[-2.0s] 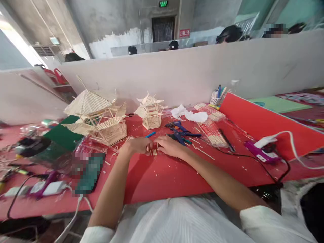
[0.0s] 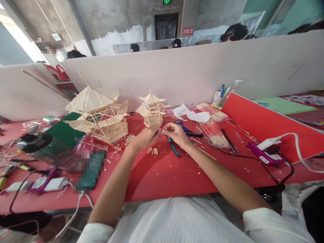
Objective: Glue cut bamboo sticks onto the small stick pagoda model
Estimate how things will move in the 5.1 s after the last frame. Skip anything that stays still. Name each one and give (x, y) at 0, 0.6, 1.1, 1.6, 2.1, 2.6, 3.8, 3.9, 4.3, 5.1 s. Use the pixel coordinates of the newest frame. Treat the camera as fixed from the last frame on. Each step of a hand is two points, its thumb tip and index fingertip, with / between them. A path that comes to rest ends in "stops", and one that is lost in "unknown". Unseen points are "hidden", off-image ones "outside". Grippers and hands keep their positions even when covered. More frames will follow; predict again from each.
right hand: (161, 132)/(164, 130) (161, 132)/(159, 129) (161, 131)/(162, 127) (163, 129)/(163, 127) (162, 130)/(160, 128) (161, 131)/(161, 130) (160, 132)/(160, 131) (161, 132)/(161, 131) (160, 132)/(161, 132) (168, 131)/(168, 126)

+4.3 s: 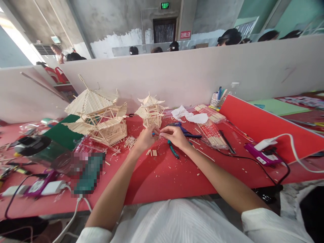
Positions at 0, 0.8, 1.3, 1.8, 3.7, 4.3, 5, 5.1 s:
blue pipe cutter: (188, 135) (188, 135) (178, 137) (165, 135) (158, 137) stops
short bamboo stick: (158, 134) (157, 135) (156, 134) (152, 131) (148, 133) (147, 134) stops
left hand: (160, 137)/(159, 133) (158, 138)/(156, 133) (159, 137)/(154, 133) (158, 135)/(151, 129) (152, 138)/(149, 131) stops
right hand: (159, 134)/(160, 133) (167, 133)/(167, 127) (180, 144)/(181, 137) (168, 137)/(166, 137) (160, 138)/(167, 145) stops

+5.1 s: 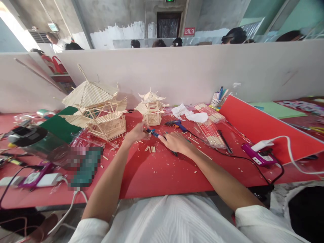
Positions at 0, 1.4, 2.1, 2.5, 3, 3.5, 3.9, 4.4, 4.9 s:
blue pipe cutter: (156, 135) (163, 131) (175, 135) (187, 133) stops
short bamboo stick: (147, 132) (147, 131) (151, 130) (156, 129) (159, 130) (160, 130) (160, 130) (158, 134) (154, 146)
left hand: (151, 137)/(148, 129) (148, 136)/(149, 133) (152, 135)/(152, 134) (159, 130)/(157, 132) (159, 129)/(160, 130) (161, 130)/(161, 130) (160, 131)/(162, 132) (158, 134)/(158, 135) (152, 141)/(155, 143)
right hand: (159, 136)/(166, 142) (166, 132)/(174, 133) (170, 134)/(179, 130) (159, 135)/(159, 128) (160, 134)/(159, 134) (161, 133)/(160, 134) (161, 134)/(160, 135) (160, 136)/(160, 135) (157, 146)/(155, 147)

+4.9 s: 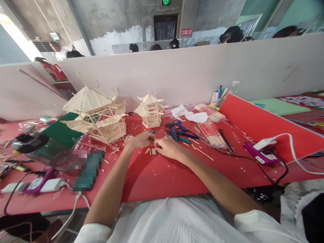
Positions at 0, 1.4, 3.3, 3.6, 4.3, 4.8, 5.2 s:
blue pipe cutter: (177, 134) (177, 134) (177, 134) (177, 134) (177, 144) (183, 131) (181, 142)

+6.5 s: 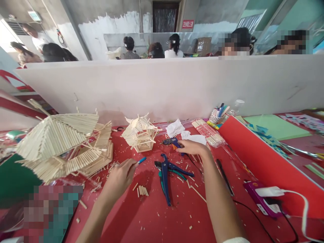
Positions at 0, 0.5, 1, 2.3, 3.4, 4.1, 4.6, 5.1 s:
blue hot glue gun: (173, 142) (171, 135) (170, 139) (163, 140) (171, 144) (157, 155) (155, 159) (155, 159)
left hand: (135, 164)/(135, 168) (137, 145)/(140, 145) (129, 146)/(133, 150) (132, 147)/(135, 150) (138, 170)/(139, 171) (153, 157)/(153, 156) (150, 162)/(149, 162) (150, 162)/(148, 162)
right hand: (176, 151)/(177, 150) (170, 143)/(172, 145) (167, 144)/(168, 147) (158, 143)/(163, 145) (171, 151)/(174, 153) (161, 166)/(163, 161) (163, 135)/(160, 134) (159, 130)/(156, 131)

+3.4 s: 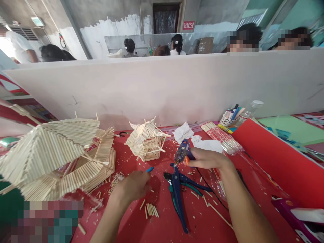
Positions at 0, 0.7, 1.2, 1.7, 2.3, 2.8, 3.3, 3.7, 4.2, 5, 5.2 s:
blue hot glue gun: (182, 153) (168, 167) (166, 172) (166, 173) (167, 173) (165, 172) (165, 172) (164, 173) (165, 170) (165, 167) (177, 156)
long translucent glue stick: hidden hidden hidden hidden (183, 107) (173, 165) (170, 166) (170, 165) (170, 162) (225, 148) (230, 129)
left hand: (145, 184)/(146, 186) (163, 171)/(163, 169) (160, 177)/(158, 176) (160, 177)/(157, 176) (159, 177)/(159, 173) (159, 176)/(157, 174) (161, 177)/(157, 177) (160, 176)/(158, 177) (160, 174)/(160, 171) (159, 172)/(160, 159) (146, 181)/(147, 176)
right hand: (184, 162)/(188, 164) (173, 181)/(174, 173) (172, 142)/(167, 140) (167, 135)/(162, 136) (193, 104)/(188, 105) (175, 165)/(170, 168) (172, 164)/(168, 170) (173, 165)/(170, 167) (171, 161)/(168, 163) (168, 178)/(168, 178) (175, 166)/(173, 164)

